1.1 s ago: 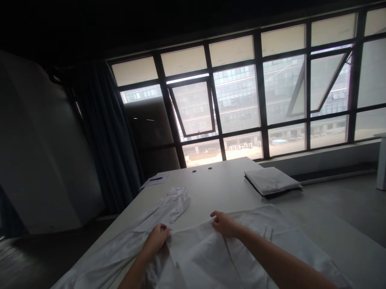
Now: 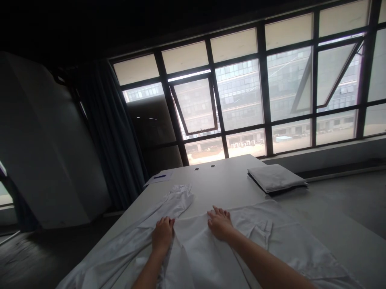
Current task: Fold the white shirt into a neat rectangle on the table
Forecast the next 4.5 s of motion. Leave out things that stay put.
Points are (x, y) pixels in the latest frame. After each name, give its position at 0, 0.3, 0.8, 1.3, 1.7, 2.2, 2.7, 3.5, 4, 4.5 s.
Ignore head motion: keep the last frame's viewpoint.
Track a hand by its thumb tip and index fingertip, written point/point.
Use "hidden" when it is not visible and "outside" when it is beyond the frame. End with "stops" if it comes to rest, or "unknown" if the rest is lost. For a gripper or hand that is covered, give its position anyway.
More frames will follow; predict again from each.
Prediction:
white shirt: (232, 253) (230, 249) (229, 250) (226, 244) (224, 245) (227, 249) stops
left hand: (173, 219)/(171, 224) (173, 217)/(172, 228) (168, 212)/(167, 219) unknown
right hand: (210, 221)/(208, 213) (225, 240)/(223, 227) (255, 234)/(255, 218) (243, 215)/(243, 204) (246, 241)/(252, 250) (263, 282)/(264, 280) outside/(279, 282) (277, 276)/(274, 271) (275, 263)/(272, 257) (274, 258)/(271, 251)

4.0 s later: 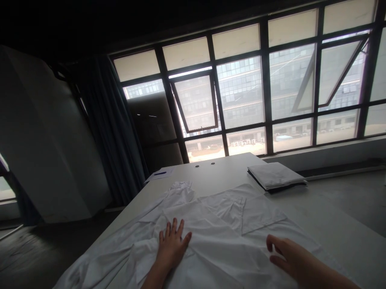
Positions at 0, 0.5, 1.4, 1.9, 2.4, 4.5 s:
white shirt: (224, 245) (224, 242) (223, 238) stops
right hand: (273, 256)/(270, 251) (272, 252)/(269, 245) (281, 266)/(275, 258) (284, 268)/(275, 258) (256, 284)/(244, 265) (267, 238)/(263, 217)

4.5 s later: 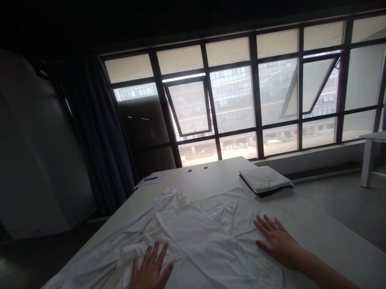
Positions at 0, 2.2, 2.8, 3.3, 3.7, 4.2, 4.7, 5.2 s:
white shirt: (214, 243) (211, 233) (211, 235) (211, 236) (211, 236) stops
left hand: (170, 265)/(165, 245) (149, 247)/(148, 253) (142, 256)/(143, 260) (141, 261)/(144, 259) (140, 263)/(143, 260) (192, 240)/(187, 246) (195, 239)/(190, 245) (195, 240)/(187, 242)
right hand: (257, 243)/(253, 222) (270, 217)/(272, 222) unknown

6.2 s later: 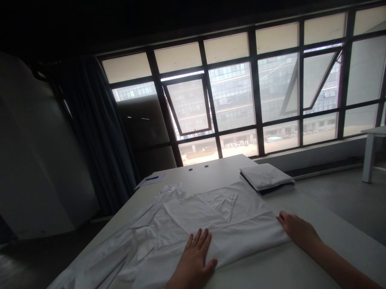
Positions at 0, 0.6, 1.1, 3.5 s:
white shirt: (215, 230) (215, 228) (215, 230) (221, 250)
left hand: (216, 263)/(212, 234) (221, 257)/(212, 232) (223, 263)/(212, 231) (208, 282)/(215, 262)
right hand: (279, 217)/(283, 222) (278, 217)/(283, 223) (277, 213)/(280, 217) (240, 286)/(231, 263)

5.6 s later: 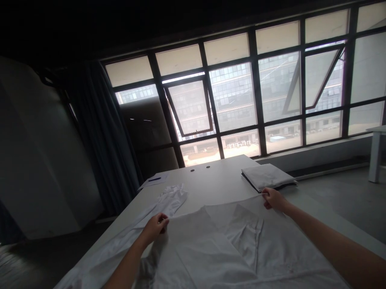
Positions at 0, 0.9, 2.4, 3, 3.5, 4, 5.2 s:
white shirt: (223, 249) (224, 256) (228, 254) stops
left hand: (170, 218)/(168, 222) (158, 256)/(163, 253) (207, 249)/(209, 248) (207, 251)/(208, 252) (208, 252)/(210, 253) (207, 251)/(209, 252) (230, 251)/(222, 222)
right hand: (262, 194)/(261, 196) (290, 231)/(285, 231) (290, 229)/(286, 227) (295, 234)/(293, 236) (288, 227)/(290, 229) (292, 230)/(290, 230) (281, 226)/(272, 221)

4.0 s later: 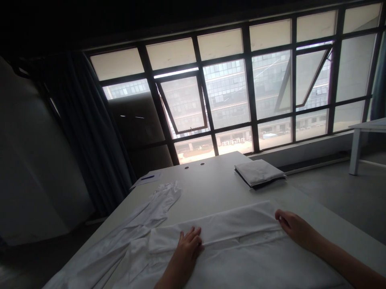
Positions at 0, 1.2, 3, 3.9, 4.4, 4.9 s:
left hand: (200, 246)/(202, 247) (222, 245)/(215, 218) (149, 238)/(149, 238) (205, 260)/(203, 230) (208, 261)/(212, 257) (209, 255)/(209, 254)
right hand: (281, 221)/(279, 222) (271, 218)/(263, 214) (256, 215)/(260, 203) (245, 232)/(239, 215) (244, 243)/(236, 230) (245, 250)/(246, 249)

